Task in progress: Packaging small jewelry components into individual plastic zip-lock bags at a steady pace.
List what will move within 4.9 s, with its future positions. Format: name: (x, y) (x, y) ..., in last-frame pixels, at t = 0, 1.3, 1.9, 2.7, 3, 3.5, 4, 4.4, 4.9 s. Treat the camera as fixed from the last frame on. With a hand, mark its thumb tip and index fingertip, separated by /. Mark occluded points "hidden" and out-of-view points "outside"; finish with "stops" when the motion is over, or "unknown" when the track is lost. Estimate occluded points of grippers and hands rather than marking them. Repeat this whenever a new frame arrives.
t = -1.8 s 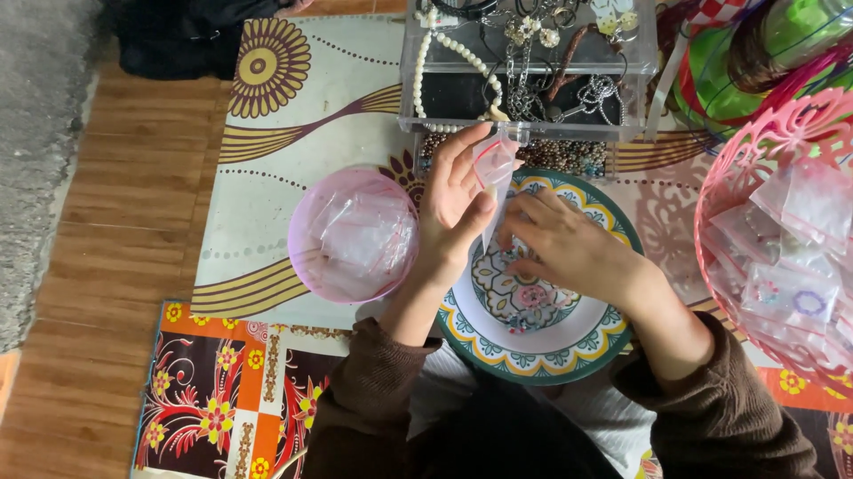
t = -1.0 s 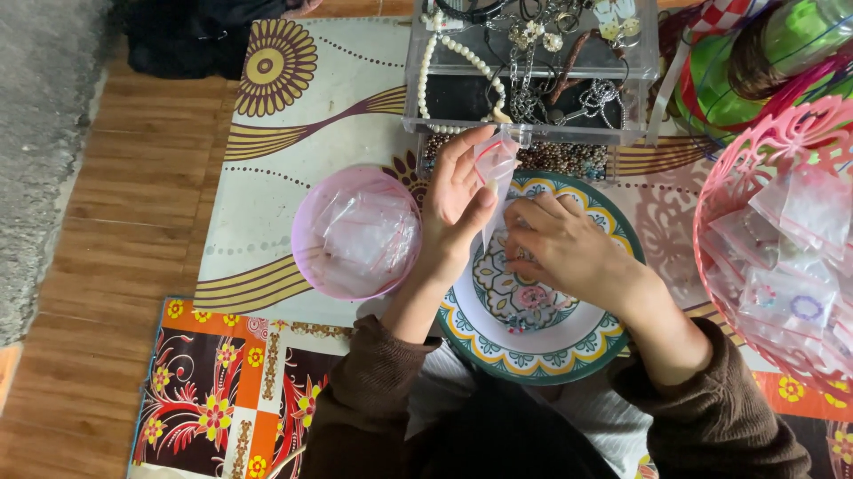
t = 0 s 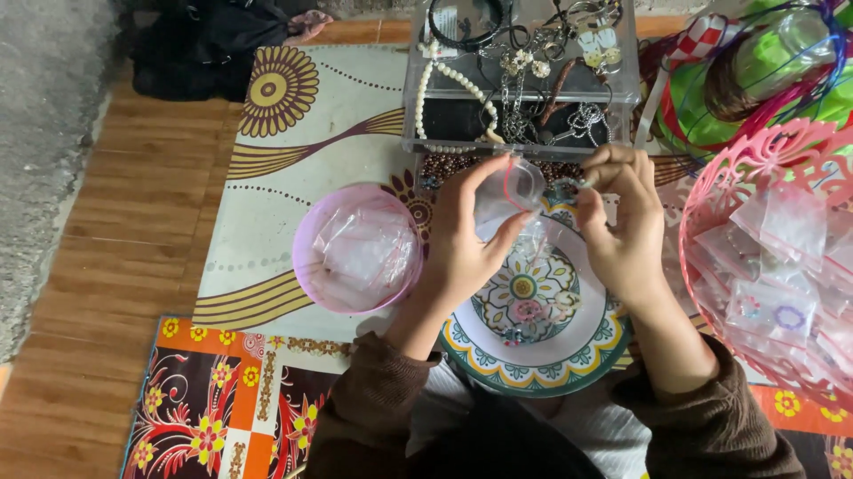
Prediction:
clear zip-lock bag with red seal: (507, 196) (522, 200) (527, 210) (533, 221) (533, 219) (530, 214) (503, 197) (509, 189) (530, 207)
small multicolored beaded ring: (584, 185) (571, 190) (582, 191) (575, 191) (566, 200) hidden hidden hidden hidden
left hand: (537, 215)/(504, 153) (549, 222)/(514, 155) (554, 236)/(520, 156) (547, 228)/(530, 162) (557, 240)/(527, 158) (558, 237)/(530, 158) (477, 202)/(483, 129) (493, 183)/(496, 165) (515, 191)/(515, 183)
right hand: (581, 191)/(582, 194) (568, 194)/(579, 188) (578, 193)/(588, 188) (573, 199)/(583, 191) (569, 201)/(576, 193) (557, 202)/(564, 183) (536, 226)/(524, 219) (526, 223)/(536, 216) (553, 192)/(559, 187)

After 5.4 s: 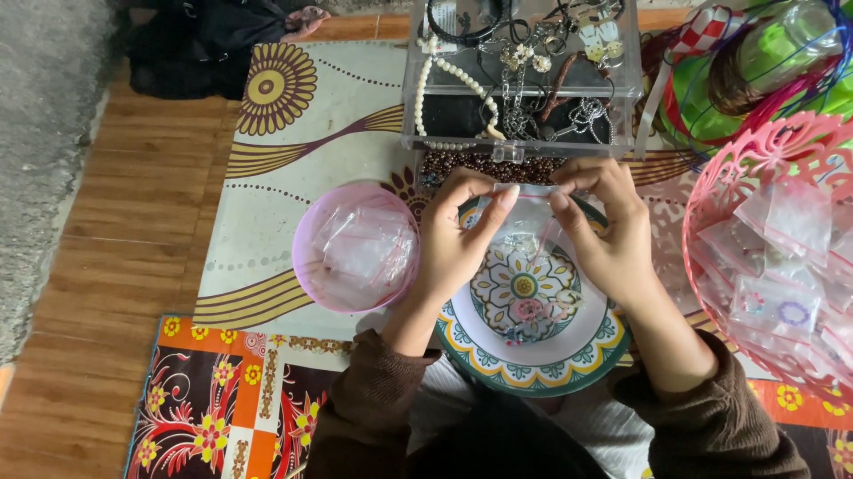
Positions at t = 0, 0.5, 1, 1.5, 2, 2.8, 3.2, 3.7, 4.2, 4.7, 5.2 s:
clear zip-lock bag with red seal: (530, 206) (530, 207) (538, 175) (521, 172) (523, 170) (527, 194) (530, 191) (538, 196) (537, 194) (665, 292) (845, 346)
left hand: (515, 196)/(512, 195) (538, 213)/(532, 191) (523, 206)/(520, 194) (515, 195)/(484, 142) (519, 195)/(519, 162) (521, 199)/(512, 185) (521, 201)/(512, 182) (518, 195)/(518, 194) (520, 198)/(514, 178) (637, 295)/(657, 286) (823, 322)/outside
right hand: (553, 190)/(557, 192) (561, 190)/(568, 193) (560, 191)/(594, 161) (523, 214)/(525, 173) (525, 207)/(538, 175) (546, 195)/(543, 182) (541, 196)/(544, 171) (534, 204)/(539, 196) (542, 201)/(553, 167) (689, 282)/(713, 263) outside

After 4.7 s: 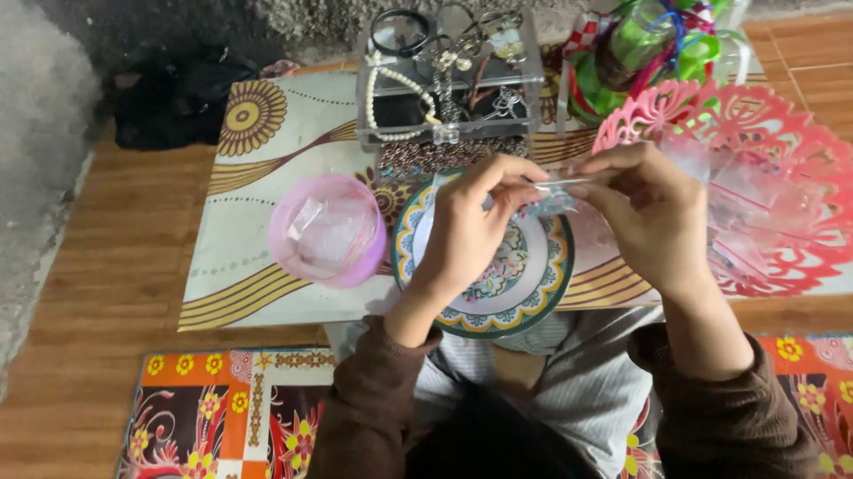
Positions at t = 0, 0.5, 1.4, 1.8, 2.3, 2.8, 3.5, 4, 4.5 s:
clear zip-lock bag with red seal: (556, 194) (712, 238) hidden hidden hidden hidden hidden hidden hidden
clear zip-lock bag with red seal: (467, 198) (467, 198) (471, 197) (472, 197) (474, 197) (465, 199) (455, 182) stops
left hand: (533, 196)/(539, 176) (689, 219)/(708, 201) (490, 211)/(511, 190) (474, 225)/(467, 205) (486, 227)/(478, 162) (480, 215)/(469, 166) (475, 191)/(454, 146) stops
right hand: (578, 192)/(587, 170) (731, 233)/(742, 201) (577, 207)/(568, 163) (498, 203)/(530, 211) (491, 198)/(499, 199) (508, 245)/(513, 225) (498, 216)/(494, 194) (482, 259)/(487, 249) (490, 224)/(501, 210)

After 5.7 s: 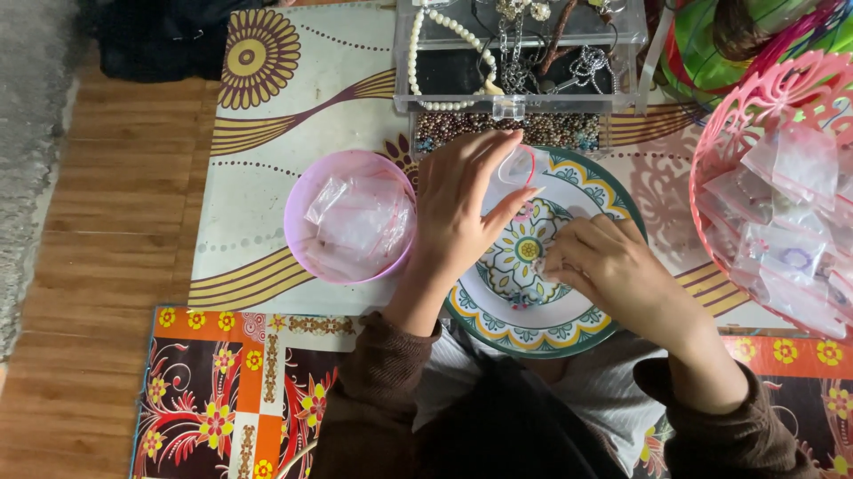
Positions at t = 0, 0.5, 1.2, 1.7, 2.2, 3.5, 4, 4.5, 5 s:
small pink beaded ring: (531, 270) (531, 270) (531, 270) (529, 268) hidden hidden (551, 166) hidden hidden
right hand: (548, 276)/(560, 265) (534, 215)/(541, 204) (568, 250)/(570, 235) (522, 270)/(546, 257) (537, 231)/(554, 219) (560, 225)/(576, 210) (555, 161)/(561, 149) (577, 156)/(564, 137) (560, 245)/(570, 223)

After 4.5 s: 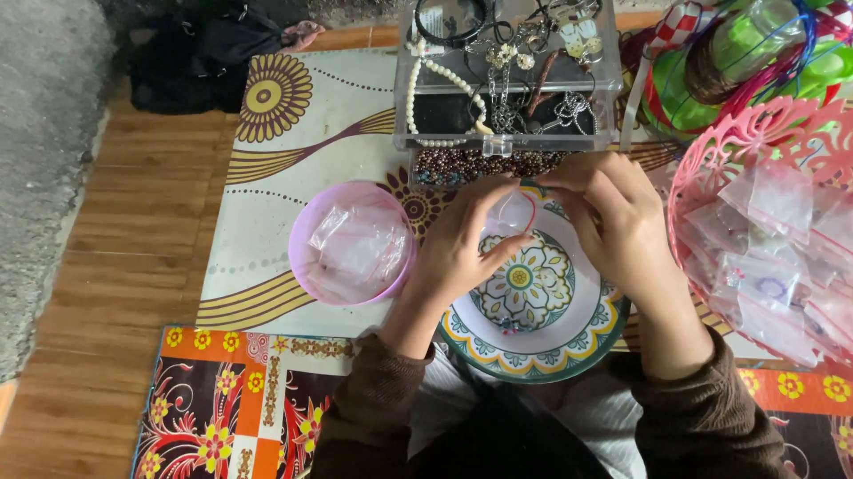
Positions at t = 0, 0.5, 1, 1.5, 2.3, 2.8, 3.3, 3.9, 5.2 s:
clear zip-lock bag with red seal: (510, 214) (507, 218) (510, 221) (520, 246) (483, 221) (508, 173) (547, 205) (521, 223) (519, 224)
left hand: (532, 238)/(512, 183) (531, 240)/(510, 180) (532, 241)/(513, 182) (543, 269)/(542, 208) (445, 210)/(498, 170) (511, 222)/(509, 221) (530, 245)/(526, 236) (505, 213)/(502, 209) (498, 215)/(493, 189)
right hand: (562, 196)/(549, 179) (551, 278)/(560, 257) (543, 226)/(554, 214) (537, 226)/(546, 225) (517, 248)/(515, 237) (549, 210)/(538, 207) (571, 193)/(564, 199) (525, 221)/(533, 209) (542, 210)/(547, 211)

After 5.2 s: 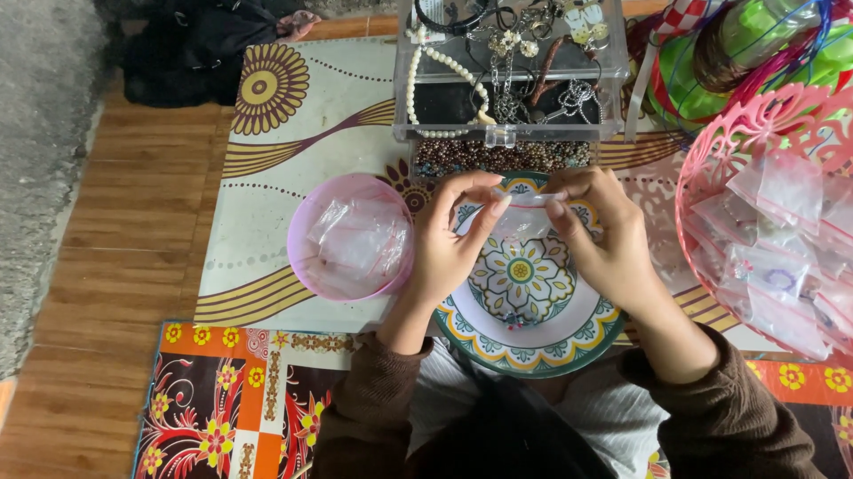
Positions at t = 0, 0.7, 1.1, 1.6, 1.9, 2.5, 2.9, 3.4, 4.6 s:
clear zip-lock bag with red seal: (525, 213) (526, 214) (524, 215) (529, 215) (530, 218) (530, 219) (529, 219) (527, 216) (562, 256)
left hand: (504, 204)/(498, 177) (517, 212)/(512, 180) (514, 212)/(506, 191) (518, 216)/(512, 184) (508, 210)/(505, 182) (514, 214)/(509, 187) (519, 219)/(516, 190) (509, 210)/(508, 184) (548, 253)/(542, 237)
right hand: (548, 199)/(553, 200) (535, 209)/(544, 202) (529, 216)/(540, 207) (534, 212)/(541, 203) (537, 211)/(547, 206) (531, 216)/(539, 208) (536, 213)/(543, 210) (541, 205)/(546, 201) (571, 257)/(582, 253)

